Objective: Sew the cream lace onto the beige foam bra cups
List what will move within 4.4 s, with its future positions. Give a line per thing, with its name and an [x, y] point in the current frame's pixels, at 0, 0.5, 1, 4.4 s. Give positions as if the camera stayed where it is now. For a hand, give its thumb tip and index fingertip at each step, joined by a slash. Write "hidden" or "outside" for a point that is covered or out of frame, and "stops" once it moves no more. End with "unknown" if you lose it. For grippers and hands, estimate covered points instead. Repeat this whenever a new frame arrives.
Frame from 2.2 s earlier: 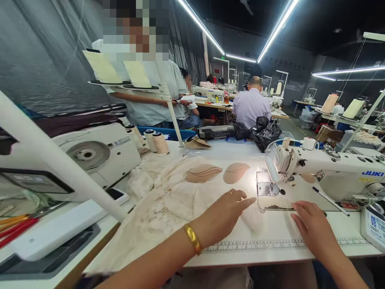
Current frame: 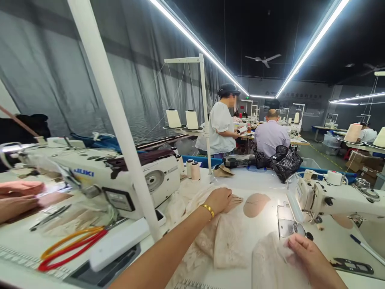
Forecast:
cream lace piece: [272, 262] [273, 266] [275, 282] hidden
beige foam bra cup: [232, 201] [279, 232] [271, 274] hidden
left hand: [236, 196]/[232, 196] [268, 225]/[266, 228] [289, 269]/[294, 242] unknown
right hand: [289, 238]/[288, 251] [299, 228]/[289, 240] [285, 253]/[286, 262] unknown

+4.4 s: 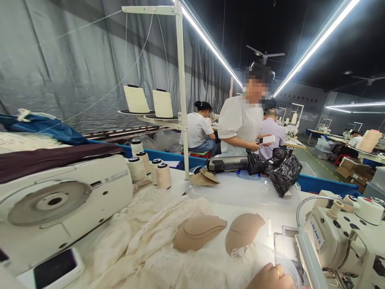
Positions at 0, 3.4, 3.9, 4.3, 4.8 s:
white handheld device with screen: [39, 281] outside [47, 284] [57, 268] [57, 268]

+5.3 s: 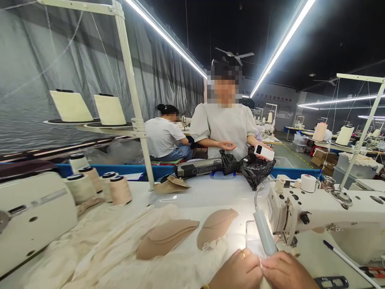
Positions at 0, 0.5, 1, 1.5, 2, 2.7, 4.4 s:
cream lace piece: [263, 277] [263, 277] [266, 282] [266, 282] [268, 283] [268, 272] outside
beige foam bra cup: hidden hidden [267, 277] [268, 279] [269, 280] [270, 267] outside
left hand: [256, 278]/[252, 282] [258, 285]/[252, 283] [261, 280]/[259, 288] [261, 279]/[262, 286] [262, 279]/[265, 285] [263, 273]/[262, 275] outside
right hand: [266, 281]/[259, 273] [269, 280]/[259, 273] [286, 282]/[270, 283] [286, 288]/outside [286, 287]/[272, 288] [283, 270]/[271, 271] outside

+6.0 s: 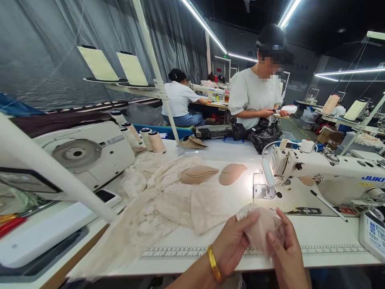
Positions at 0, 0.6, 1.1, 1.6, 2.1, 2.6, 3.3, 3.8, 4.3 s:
cream lace piece: [257, 225] [255, 225] [258, 224] [259, 224] [261, 227] [262, 224] [263, 215] [266, 209] [270, 207]
beige foam bra cup: [263, 230] [263, 207] [265, 207] [264, 205] [265, 205] [265, 205] [265, 199] [267, 201] [270, 200]
right hand: [269, 234]/[276, 212] [270, 200]/[268, 208] [276, 201]/[266, 205] [278, 201]/[268, 201] [278, 202]/[267, 199] [279, 202]/[268, 200] [272, 209]/[268, 215] [278, 203]/[271, 204] [280, 195]/[275, 197]

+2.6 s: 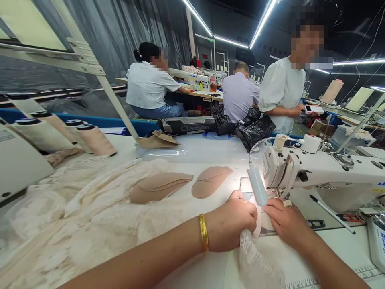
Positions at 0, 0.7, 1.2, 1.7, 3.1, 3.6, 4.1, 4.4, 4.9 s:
cream lace piece: [253, 249] [254, 238] [258, 228] [264, 222] [262, 220] [262, 218] stops
beige foam bra cup: [257, 220] [257, 215] [260, 215] [263, 213] [262, 219] [263, 216] [263, 213] stops
left hand: [243, 235]/[248, 242] [236, 219]/[239, 226] unknown
right hand: [275, 214]/[261, 212] [266, 230]/[261, 238] [274, 217]/[265, 219] [276, 206]/[270, 208] [276, 212]/[260, 204] [275, 209]/[262, 199] [277, 205]/[270, 204] [276, 204]/[269, 203] [275, 213]/[268, 215]

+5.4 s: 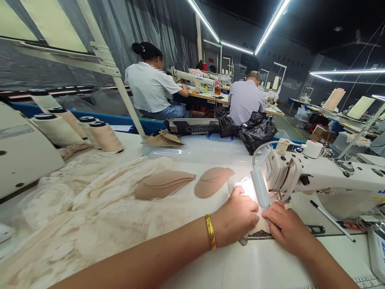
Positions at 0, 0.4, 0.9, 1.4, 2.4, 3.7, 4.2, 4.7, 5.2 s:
cream lace piece: [259, 215] [251, 192] [246, 186] stops
beige foam bra cup: [254, 197] [251, 184] stops
cream lace piece: hidden hidden [167, 267] [185, 258] [219, 234] [225, 269] [231, 211] [249, 221] [252, 221]
beige foam bra cup: [213, 182] [213, 182] [213, 182] [213, 182] [216, 182] [237, 246] [241, 222] [253, 220] [255, 219]
left hand: [247, 219]/[244, 227] [251, 206]/[250, 211] [181, 233]/[192, 215] [164, 283]/[185, 257] [211, 185]/[220, 176] [232, 255]/[238, 235] [228, 239]/[226, 242] [242, 222]/[239, 231] [251, 225]/[247, 228]
right hand: [272, 220]/[262, 221] [270, 215]/[261, 215] [270, 219]/[265, 219] [232, 230]/[204, 227] [244, 221]/[249, 229] [253, 247]/[251, 255] [258, 224]/[252, 235] [270, 224]/[257, 225] [270, 225]/[256, 224]

